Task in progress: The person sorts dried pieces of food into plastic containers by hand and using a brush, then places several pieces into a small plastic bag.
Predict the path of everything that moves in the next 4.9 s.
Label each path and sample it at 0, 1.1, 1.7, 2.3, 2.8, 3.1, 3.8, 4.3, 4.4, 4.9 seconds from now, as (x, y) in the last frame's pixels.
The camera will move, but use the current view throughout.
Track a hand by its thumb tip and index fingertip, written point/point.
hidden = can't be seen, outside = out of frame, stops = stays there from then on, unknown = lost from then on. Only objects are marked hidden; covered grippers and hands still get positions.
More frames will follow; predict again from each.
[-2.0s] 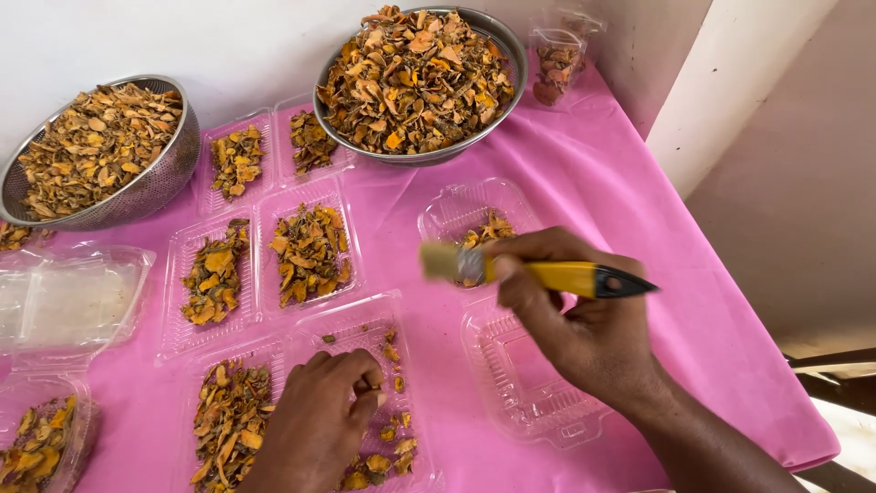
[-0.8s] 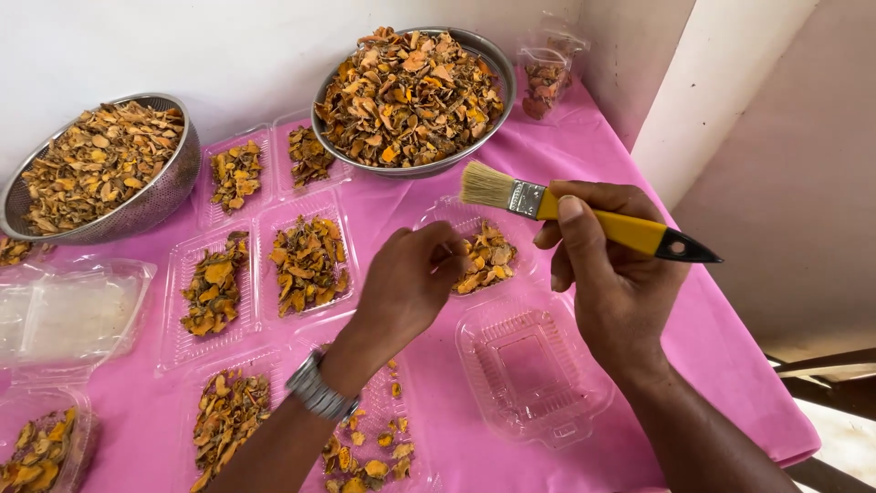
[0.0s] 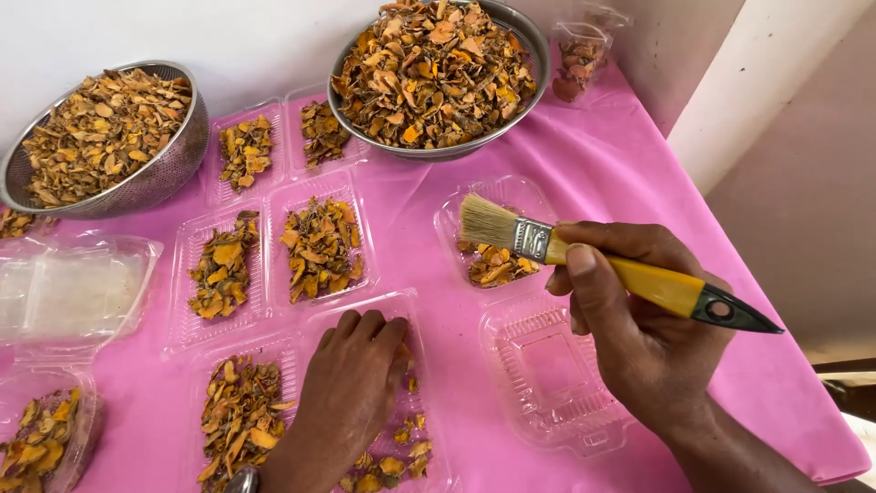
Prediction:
yellow-handled paintbrush: (619, 270) (623, 235) (612, 264) (600, 279) (517, 323) (453, 394) (574, 273) (634, 224) (633, 227) (614, 274)
small dried yellow slice: hidden hidden hidden hidden (363, 400) (371, 380) (386, 340) hidden hidden hidden
left hand: (398, 356)/(403, 334) (472, 283)/(482, 279) (405, 459)/(392, 416) (416, 461)/(407, 444) (367, 417)/(366, 409) (339, 386)/(346, 371) (390, 356)/(383, 356) (451, 252)/(464, 258) (451, 249)/(462, 251) (399, 430)/(392, 363)
right hand: (580, 254)/(568, 234) (588, 222)/(578, 207) (573, 247)/(565, 225) (558, 259)/(553, 240) (481, 330)/(464, 321) (441, 412)/(417, 393) (545, 273)/(529, 246) (613, 204)/(600, 189) (611, 206)/(597, 192) (581, 258)/(570, 230)

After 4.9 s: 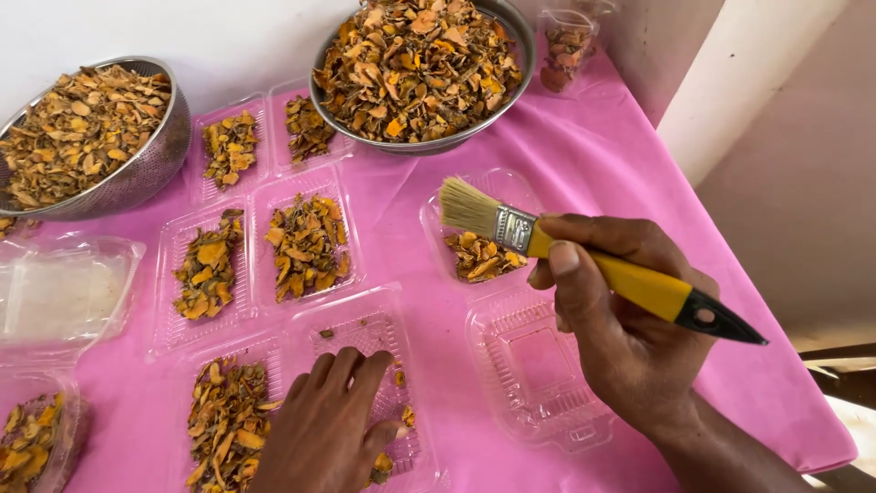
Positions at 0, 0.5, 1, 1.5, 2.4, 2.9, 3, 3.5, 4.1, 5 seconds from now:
yellow-handled paintbrush: (600, 268) (586, 273) (578, 277) (482, 333) (590, 205) (598, 221) (598, 236) (579, 260) (446, 415) (454, 346)
large dried orange slice: hidden hidden hidden hidden hidden hidden hidden hidden (362, 397) (359, 371)
left hand: (393, 427)/(384, 360) (397, 415)/(397, 398) (399, 419)/(399, 400) (360, 387)/(366, 381) (456, 250)/(451, 258) (430, 300)/(424, 276) (377, 387)/(381, 342) (341, 439)/(335, 430) (357, 399)/(364, 391) (353, 372)/(357, 358)
right hand: (566, 253)/(556, 224) (554, 259)/(539, 232) (542, 261)/(532, 234) (455, 343)/(438, 335) (569, 195)/(558, 177) (571, 205)/(560, 186) (565, 220)/(558, 199) (542, 247)/(536, 221) (425, 437)/(404, 427) (430, 355)/(414, 336)

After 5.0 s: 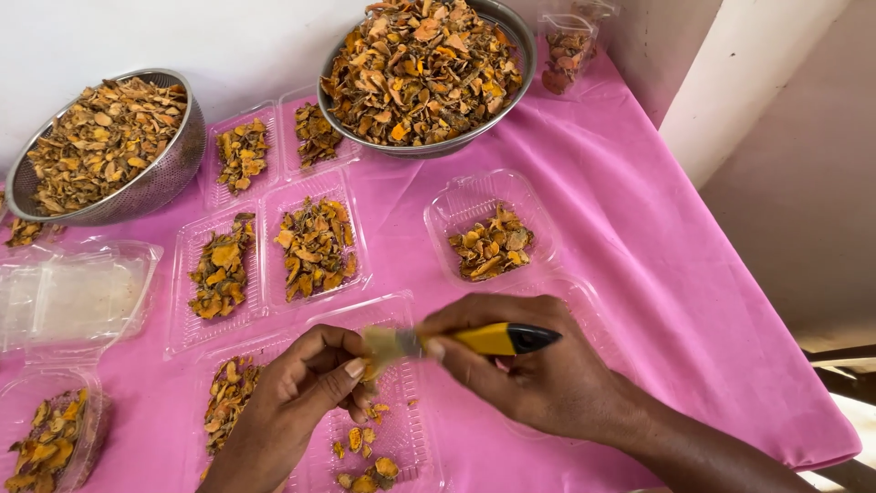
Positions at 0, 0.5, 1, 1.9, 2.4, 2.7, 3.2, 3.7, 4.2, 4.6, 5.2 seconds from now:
yellow-handled paintbrush: (458, 341) (447, 397) (459, 372) (577, 247) (587, 251) (555, 293) (542, 298) (529, 299) (529, 307) (526, 307) (453, 371)
large dried orange slice: (368, 368) (345, 348) (318, 364) (426, 274) hidden hidden hidden hidden hidden hidden hidden
left hand: (362, 369)/(366, 356) (335, 353)/(344, 337) (315, 374)/(326, 345) (422, 278)/(428, 276) (415, 295)/(427, 293) (400, 480)/(368, 435) (373, 469)/(367, 445) (383, 484)/(391, 434) (385, 466)/(390, 442) (369, 464)/(382, 457) (355, 395)/(365, 381)
right hand: (436, 349)/(420, 332) (423, 413)/(402, 391) (431, 385)/(417, 359) (556, 232)/(556, 208) (561, 231)/(558, 212) (524, 270)/(521, 255) (513, 279)/(510, 261) (500, 284)/(493, 265) (500, 291)/(493, 272) (498, 290)/(491, 273) (426, 382)/(406, 363)

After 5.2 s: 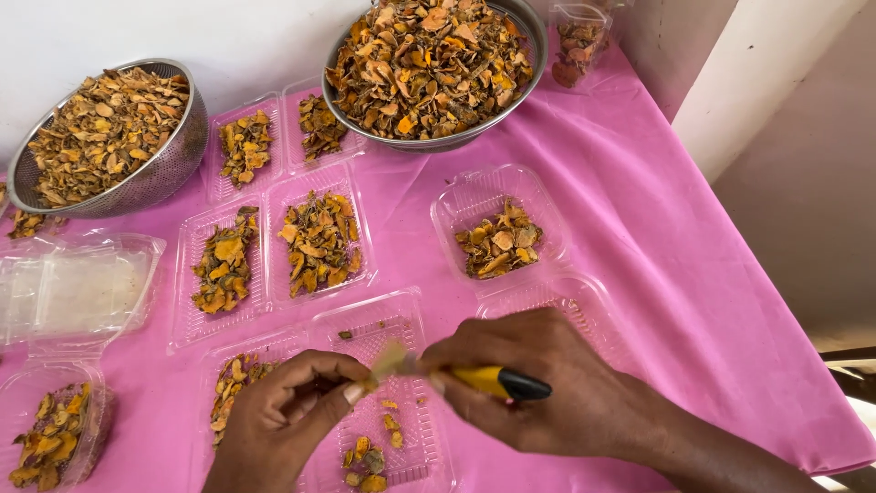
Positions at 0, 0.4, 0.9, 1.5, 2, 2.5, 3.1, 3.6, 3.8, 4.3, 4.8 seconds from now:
yellow-handled paintbrush: (460, 374) (470, 387) (623, 226) (563, 313) (512, 330) (462, 389) (608, 223) (595, 287) (578, 301) (564, 301) (451, 410)
left hand: (359, 393)/(368, 379) (356, 366)/(358, 368) (476, 233)/(479, 240) (370, 472)/(349, 448) (377, 423)/(373, 421) (365, 382)/(367, 372) (470, 232)/(471, 240) (374, 476)/(338, 431) (393, 488)/(343, 468) (375, 483)/(352, 477) (362, 406)/(365, 417)
right hand: (433, 384)/(412, 365) (439, 398)/(423, 377) (592, 207)/(594, 185) (524, 293)/(520, 272) (475, 330)/(466, 310) (433, 401)/(416, 384) (579, 207)/(575, 186) (553, 271)/(554, 243) (540, 282)/(534, 259) (529, 284)/(520, 262) (427, 427)/(407, 409)

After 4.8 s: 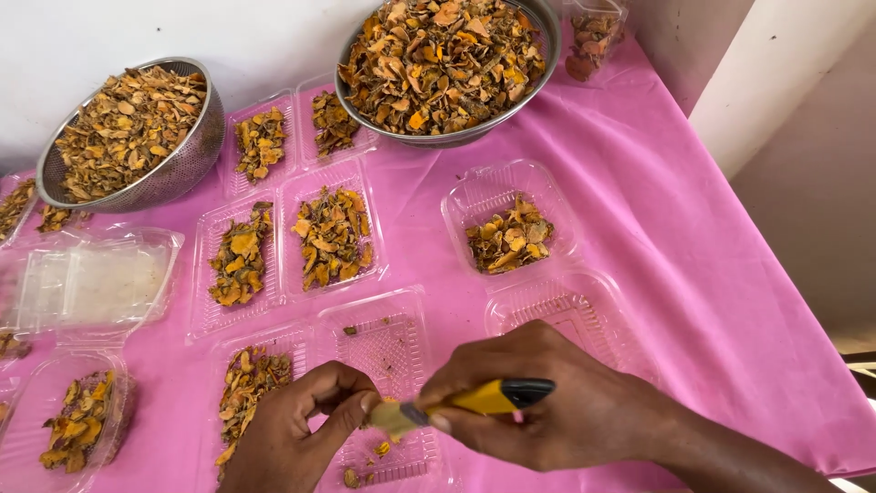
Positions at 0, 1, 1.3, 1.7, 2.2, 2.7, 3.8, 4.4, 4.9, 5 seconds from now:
yellow-handled paintbrush: (460, 404) (616, 277) (566, 298) (555, 310) (459, 361) (610, 250) (591, 304) (584, 301) (578, 305) (577, 306)
narrow dried orange chip: (399, 438) (399, 438) (399, 438) (396, 429) (417, 380) (451, 300) hidden hidden hidden hidden
left hand: (373, 399)/(376, 410) (395, 416)/(396, 388) (391, 454)/(389, 427) (386, 438)/(385, 435) (368, 399)/(366, 389) (449, 312)/(442, 299) (352, 447)/(338, 450) (356, 461)/(338, 453) (358, 472)/(362, 433) (359, 465)/(369, 431)
right hand: (436, 421)/(417, 402) (576, 251)/(575, 225) (530, 284)/(525, 262) (518, 291)/(515, 271) (438, 363)/(431, 364) (565, 240)/(564, 213) (549, 279)/(540, 255) (546, 276)/(538, 255) (544, 281)/(528, 265) (540, 282)/(525, 266)

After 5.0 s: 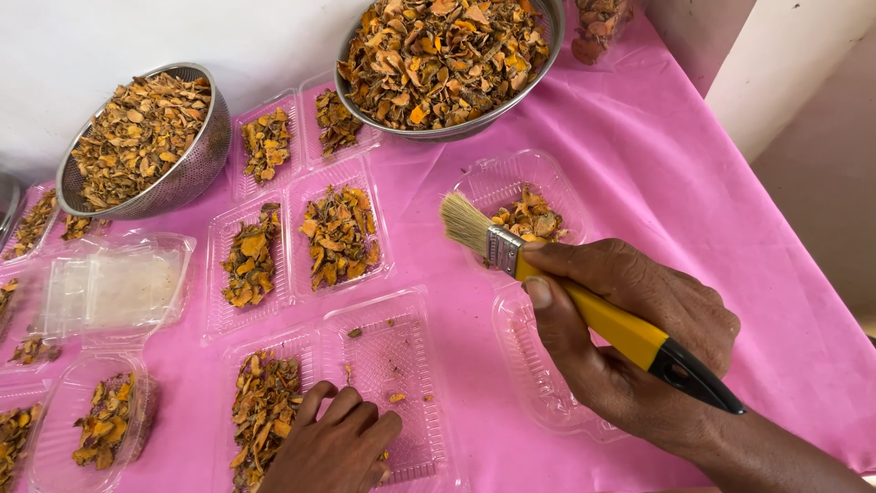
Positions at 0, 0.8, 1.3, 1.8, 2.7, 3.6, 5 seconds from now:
yellow-handled paintbrush: (583, 303) (451, 450) (634, 225) (640, 216) (598, 263) (508, 342) (607, 231)
small dried orange flake: hidden hidden (361, 452) (361, 452) hidden (385, 329) hidden
left hand: (376, 460)/(384, 427) (365, 407)/(358, 403) (429, 328)/(419, 325) (448, 269)/(456, 274) (367, 432)/(364, 414) (390, 342)/(391, 331) (519, 414)/(497, 406)
right hand: (544, 278)/(529, 262) (430, 469)/(412, 460) (602, 216)/(595, 188) (597, 199)/(598, 170) (556, 248)/(558, 224) (476, 361)/(458, 339) (572, 215)/(570, 194)

